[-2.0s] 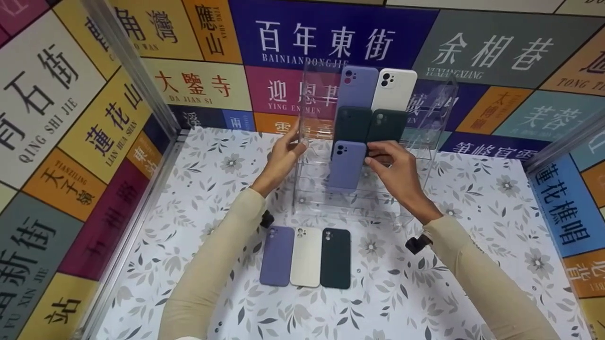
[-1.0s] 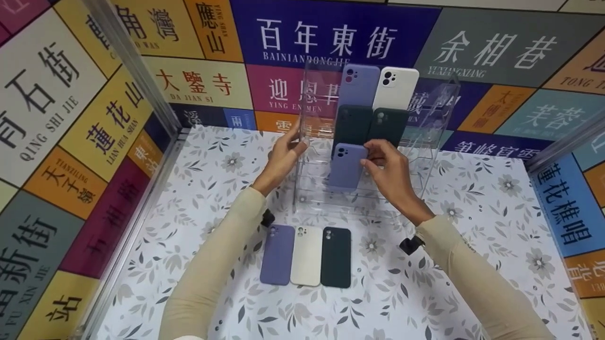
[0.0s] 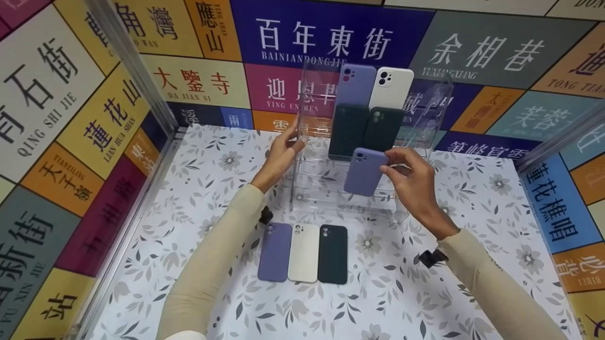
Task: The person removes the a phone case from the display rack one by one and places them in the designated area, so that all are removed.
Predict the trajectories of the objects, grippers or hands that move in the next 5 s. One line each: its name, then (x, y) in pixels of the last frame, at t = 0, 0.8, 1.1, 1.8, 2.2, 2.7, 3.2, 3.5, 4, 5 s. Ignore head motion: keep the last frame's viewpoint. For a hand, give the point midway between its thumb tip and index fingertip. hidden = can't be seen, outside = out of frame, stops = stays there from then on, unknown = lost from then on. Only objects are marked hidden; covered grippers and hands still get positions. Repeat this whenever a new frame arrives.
purple phone case: (365, 172) (378, 191) (379, 200) (378, 220) (375, 231) (370, 246) (364, 255) stops
right hand: (389, 156) (398, 176) (401, 183) (400, 201) (396, 207) (388, 219) (381, 228) stops

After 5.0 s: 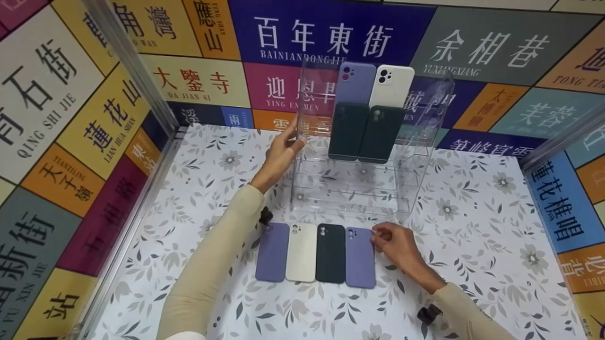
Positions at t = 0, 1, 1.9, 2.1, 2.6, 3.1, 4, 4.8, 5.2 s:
right hand: (378, 229) (407, 193) (419, 153) (420, 148) (419, 136) (417, 122) (405, 108) (406, 115) (413, 117)

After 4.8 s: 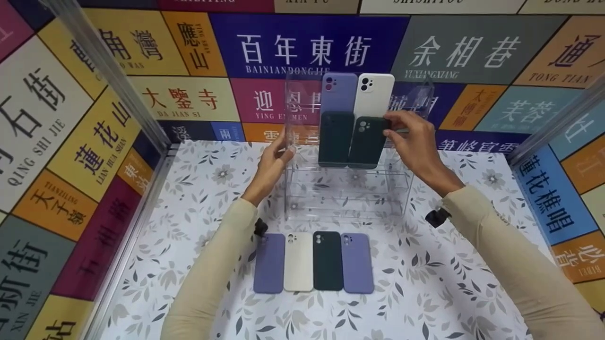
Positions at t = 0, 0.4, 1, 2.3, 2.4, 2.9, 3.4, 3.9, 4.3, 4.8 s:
dark green phone case: (368, 142) (373, 141) (380, 146) (387, 183) (388, 185) (396, 202) (399, 218) (397, 228) (393, 237) (390, 249)
right hand: (390, 120) (397, 121) (407, 128) (411, 164) (413, 166) (419, 183) (423, 198) (419, 207) (415, 212) (408, 220)

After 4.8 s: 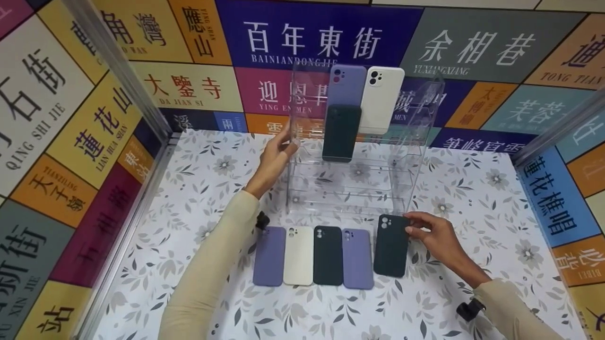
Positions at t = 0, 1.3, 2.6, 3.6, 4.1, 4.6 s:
dark green phone case: (391, 246) (387, 260) stops
right hand: (410, 218) (399, 230) (404, 220) (422, 180) (417, 161) (410, 144)

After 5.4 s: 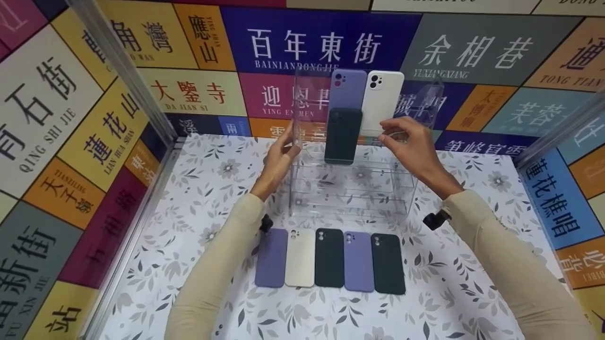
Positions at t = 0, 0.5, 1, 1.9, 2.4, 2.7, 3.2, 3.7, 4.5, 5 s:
dark green phone case: (343, 136) (343, 136) (343, 136) (343, 136) (343, 135) (345, 135) (362, 134) (384, 162) (415, 200) (423, 217)
right hand: (386, 127) (376, 123) (372, 120) (364, 115) (365, 115) (368, 116) (390, 116) (412, 141) (443, 182) (450, 198)

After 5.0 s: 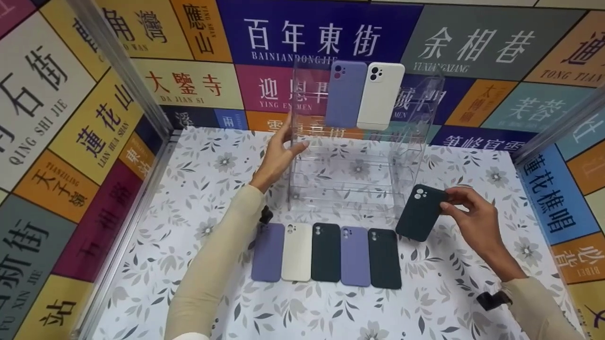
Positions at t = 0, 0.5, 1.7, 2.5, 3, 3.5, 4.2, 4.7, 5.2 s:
dark green phone case: (421, 212) (421, 230) (416, 253) (414, 257) stops
right hand: (448, 194) (446, 208) (433, 224) (428, 228) (427, 228) (427, 229) (439, 199) (441, 180) (443, 163)

